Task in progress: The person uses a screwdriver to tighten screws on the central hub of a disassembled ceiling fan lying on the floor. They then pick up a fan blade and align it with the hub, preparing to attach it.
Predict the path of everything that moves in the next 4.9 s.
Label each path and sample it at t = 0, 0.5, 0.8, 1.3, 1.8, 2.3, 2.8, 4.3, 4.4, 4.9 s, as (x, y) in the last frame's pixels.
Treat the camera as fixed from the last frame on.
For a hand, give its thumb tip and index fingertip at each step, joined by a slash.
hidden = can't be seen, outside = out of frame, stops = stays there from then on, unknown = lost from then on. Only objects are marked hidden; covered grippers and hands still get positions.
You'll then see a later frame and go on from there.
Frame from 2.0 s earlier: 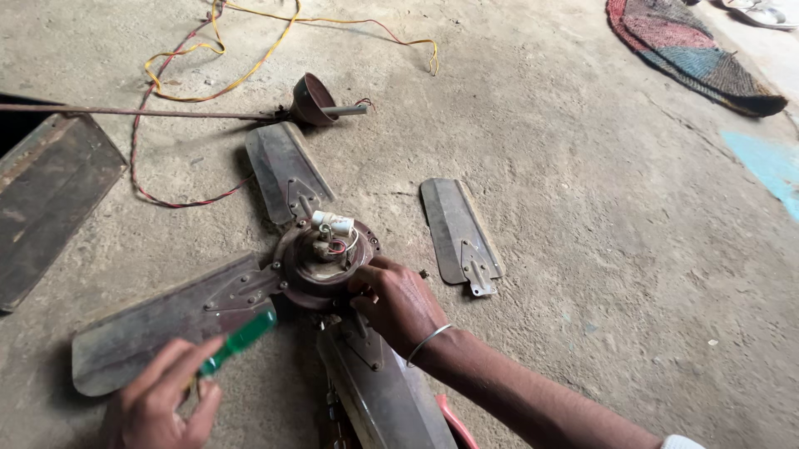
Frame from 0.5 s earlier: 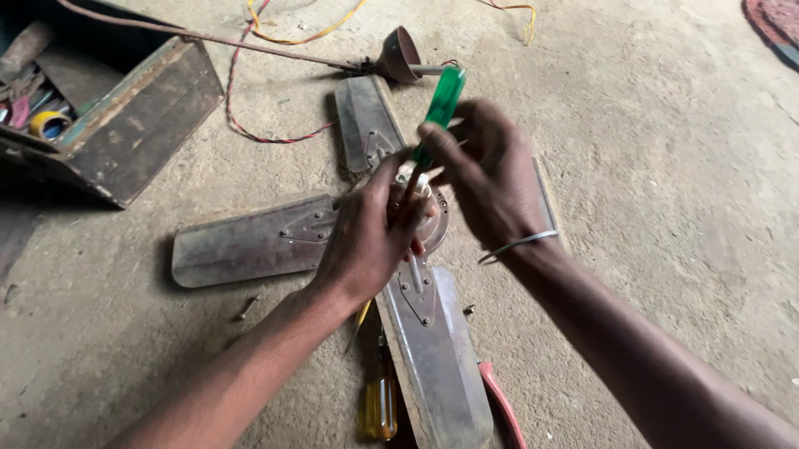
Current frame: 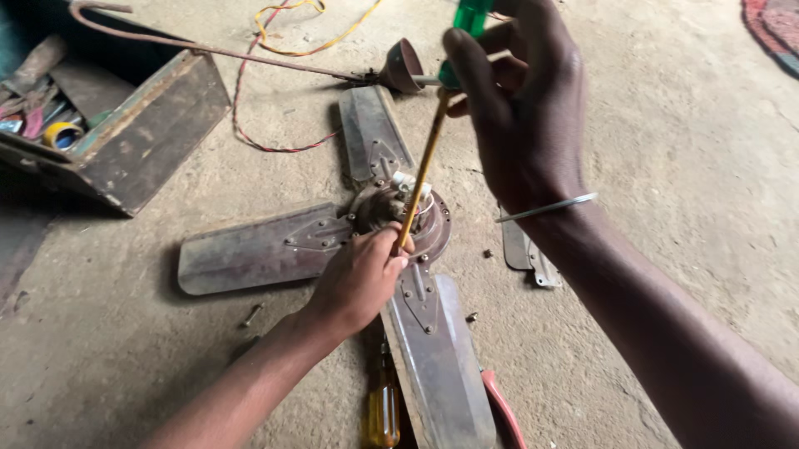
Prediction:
green-handled screwdriver: (449, 80) (436, 69) (432, 83) (430, 85) (433, 107) (424, 115) (431, 119) (428, 136) (427, 136) (417, 137)
left hand: (402, 258)/(405, 252) (394, 240)/(390, 231) (399, 246)/(395, 237) (403, 256)/(399, 252) (406, 258)/(398, 253) (398, 273)/(395, 261) (398, 265)/(394, 254) stops
right hand: (459, 39)/(480, 1) (441, 33)/outside (427, 41)/outside (433, 45)/outside (437, 53)/(466, 2) (425, 47)/outside (423, 61)/outside (455, 41)/outside (457, 45)/outside (434, 59)/outside

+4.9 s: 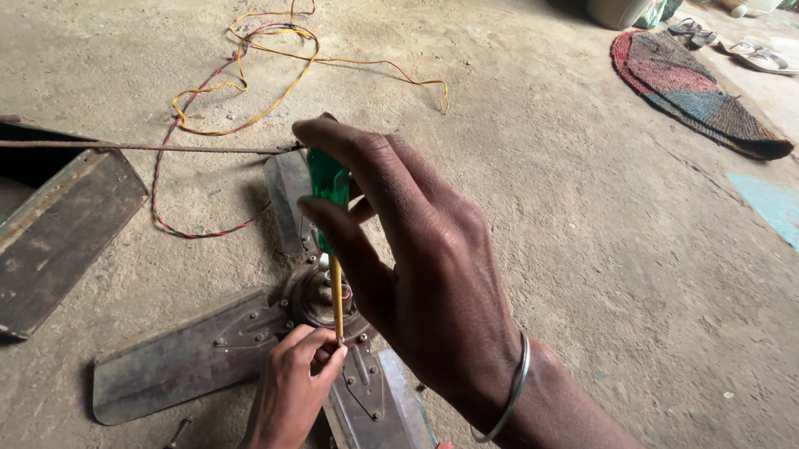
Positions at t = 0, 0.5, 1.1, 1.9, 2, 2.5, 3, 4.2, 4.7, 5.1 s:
green-handled screwdriver: (331, 237) (329, 244) (329, 248) (323, 255) (323, 252) (315, 250) (317, 249) (307, 255) (295, 255) (295, 257)
ceiling fan with three attached blades: (331, 299) (331, 299) (331, 299) (331, 299) (331, 299) (332, 303) (334, 305) (332, 313) stops
left hand: (341, 354)/(338, 343) (339, 357)/(338, 344) (348, 358)/(343, 343) (332, 274)/(315, 233) (330, 272)/(311, 235) (333, 263)/(327, 232) (330, 267)/(318, 228) (325, 269)/(323, 235) (317, 260)/(316, 241) (318, 265)/(306, 240)
right hand: (300, 211)/(308, 129) (299, 193)/(310, 154) (305, 200)/(329, 153) (294, 208)/(320, 159) (297, 211)/(327, 166) (298, 207)/(319, 150) (298, 209)/(325, 163) (279, 221)/(306, 155) (265, 229)/(288, 167) (260, 229)/(274, 160)

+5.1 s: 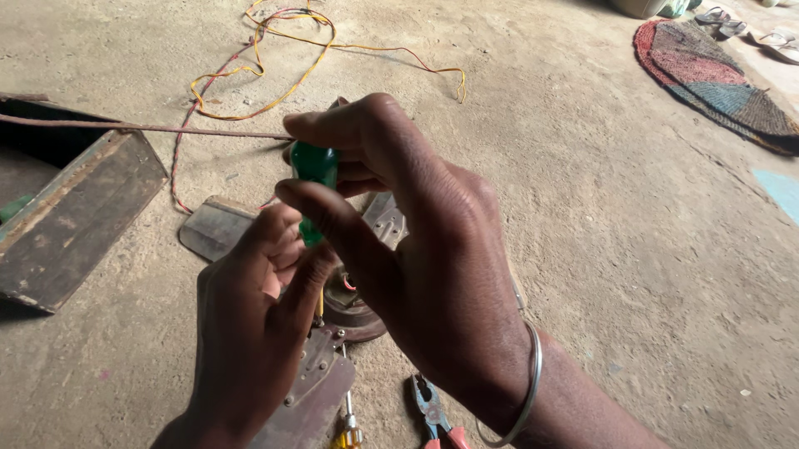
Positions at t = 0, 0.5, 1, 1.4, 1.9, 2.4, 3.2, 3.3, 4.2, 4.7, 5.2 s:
green-handled screwdriver: (312, 229) (277, 227) (269, 233) (266, 238) (272, 234) (282, 235) (286, 233) (280, 234) (296, 231) (298, 232) (304, 235)
left hand: (333, 240)/(320, 217) (301, 237)/(310, 219) (331, 340)/(317, 304) (321, 340)/(317, 285) (323, 338)/(318, 288) (325, 329)/(322, 320) (326, 334)/(327, 315) (320, 338)/(323, 313) (323, 333)/(319, 319) (320, 332)/(313, 321) (320, 334)/(315, 324)
right hand: (281, 195)/(296, 126) (269, 204)/(253, 129) (258, 210)/(246, 131) (244, 217)/(225, 143) (243, 221)/(241, 127) (255, 215)/(264, 141) (255, 199)/(266, 148) (259, 203)/(260, 149) (261, 203)/(283, 139) (272, 197)/(293, 156) (272, 202)/(299, 156)

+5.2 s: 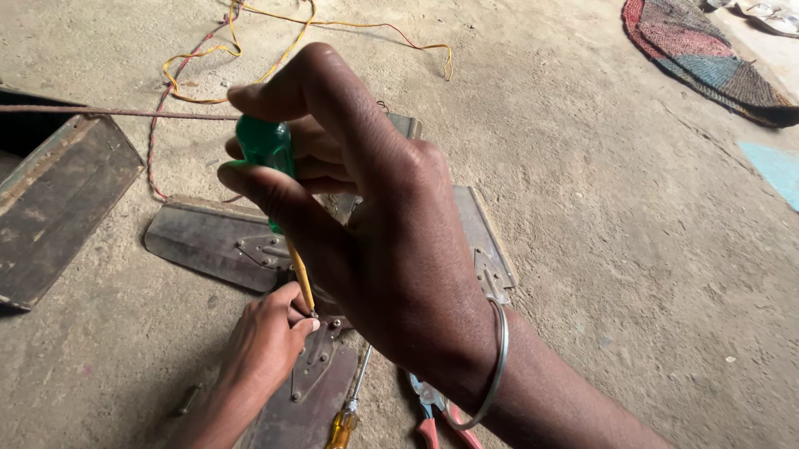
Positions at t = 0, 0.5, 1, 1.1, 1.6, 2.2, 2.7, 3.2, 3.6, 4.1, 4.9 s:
green-handled screwdriver: (281, 220) (254, 235) (281, 223) (283, 223) (289, 225) (284, 215) (280, 223) (279, 224) (296, 211) (281, 208) (281, 237)
right hand: (243, 186)/(270, 135) (223, 198)/(216, 143) (215, 199)/(240, 143) (230, 188)/(245, 133) (236, 200)/(238, 115) (246, 174)/(257, 113) (234, 182)/(239, 123) (205, 201)/(232, 122) (264, 155)/(276, 99) (272, 163)/(276, 93) (311, 180)/(312, 144)

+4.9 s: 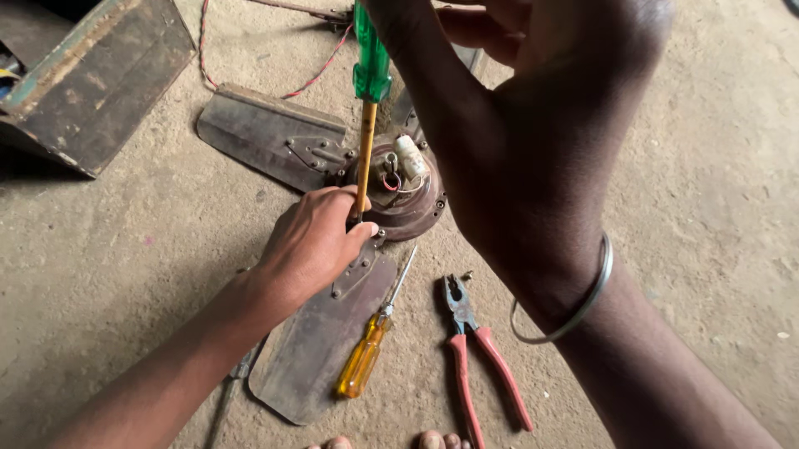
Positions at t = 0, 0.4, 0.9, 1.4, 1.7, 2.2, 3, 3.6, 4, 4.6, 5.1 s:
green-handled screwdriver: (371, 90) (370, 84) (374, 43) (373, 52) (375, 54) (381, 55) (378, 50) (376, 47) (371, 51) (371, 58) (372, 52)
left hand: (373, 228)/(360, 207) (402, 151)/(387, 128) (403, 39)/(367, 24) (378, 55)/(365, 7) (389, 68)/(368, 14) (397, 84)/(382, 25) (396, 73)/(375, 30) (391, 74)/(389, 32) (387, 72)/(385, 28) (402, 82)/(380, 26) (405, 58)/(388, 53)
right hand: (423, 11)/outside outside outside outside outside outside outside outside (345, 0)/outside (331, 7)/outside (350, 7)/outside

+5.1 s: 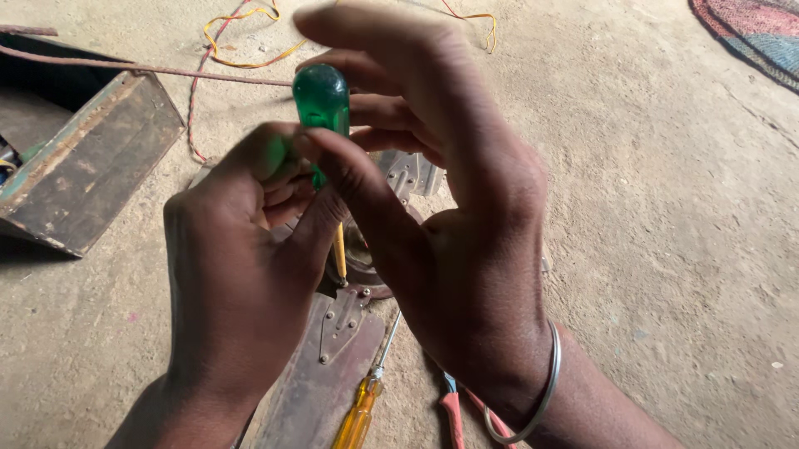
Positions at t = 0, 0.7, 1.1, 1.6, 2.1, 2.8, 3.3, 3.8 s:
left hand: (357, 168)/(346, 160) (351, 183)/(358, 186) (352, 189)/(353, 170) (347, 185)/(361, 171) (358, 187)/(361, 166) (347, 184)/(348, 157) (363, 248)/(353, 220) (355, 282)/(348, 263)
right hand: (306, 147)/(336, 70) (316, 150)/(340, 89) (311, 152)/(341, 99) (324, 150)/(343, 93) (322, 154)/(341, 94) (326, 166)/(341, 72) (324, 156)/(338, 66) (344, 159)/(370, 62)

